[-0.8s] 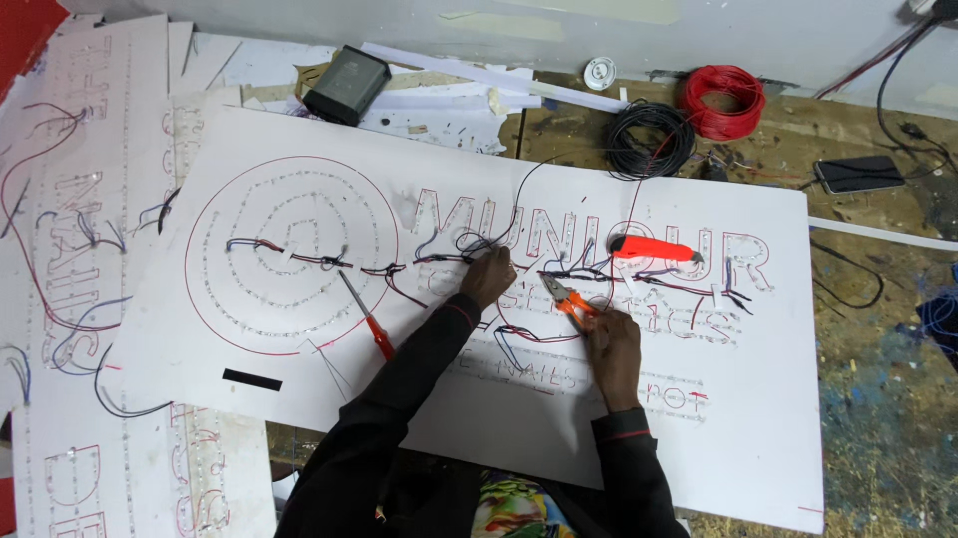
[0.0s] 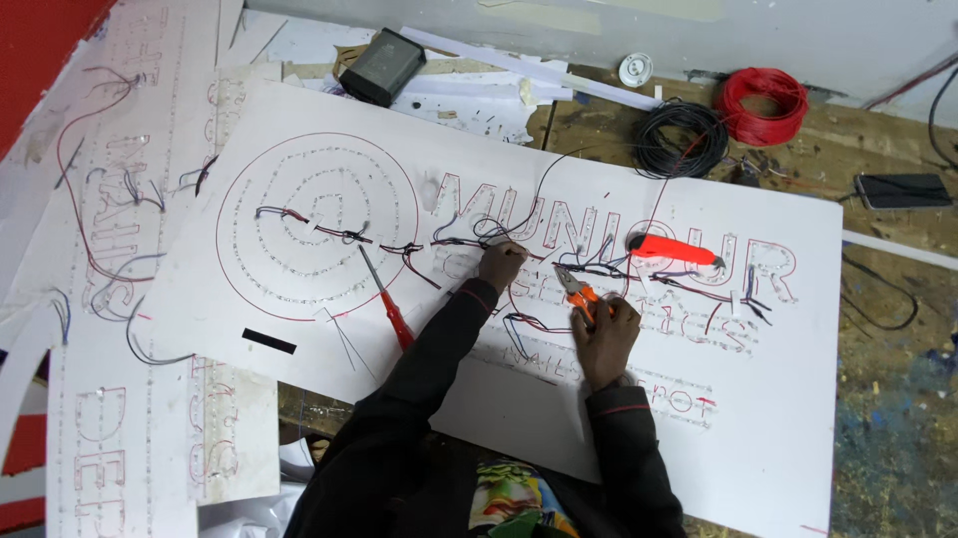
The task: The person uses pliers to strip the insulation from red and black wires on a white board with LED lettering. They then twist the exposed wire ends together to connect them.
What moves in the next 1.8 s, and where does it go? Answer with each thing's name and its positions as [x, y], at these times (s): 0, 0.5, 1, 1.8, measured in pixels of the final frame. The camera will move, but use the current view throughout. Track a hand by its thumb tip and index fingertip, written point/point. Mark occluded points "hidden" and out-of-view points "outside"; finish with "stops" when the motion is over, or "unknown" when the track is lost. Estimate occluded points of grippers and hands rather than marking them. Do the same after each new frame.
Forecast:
right hand: [573, 311]/[593, 307] [572, 308]/[591, 309] [572, 308]/[593, 304] [552, 279]/[568, 270]

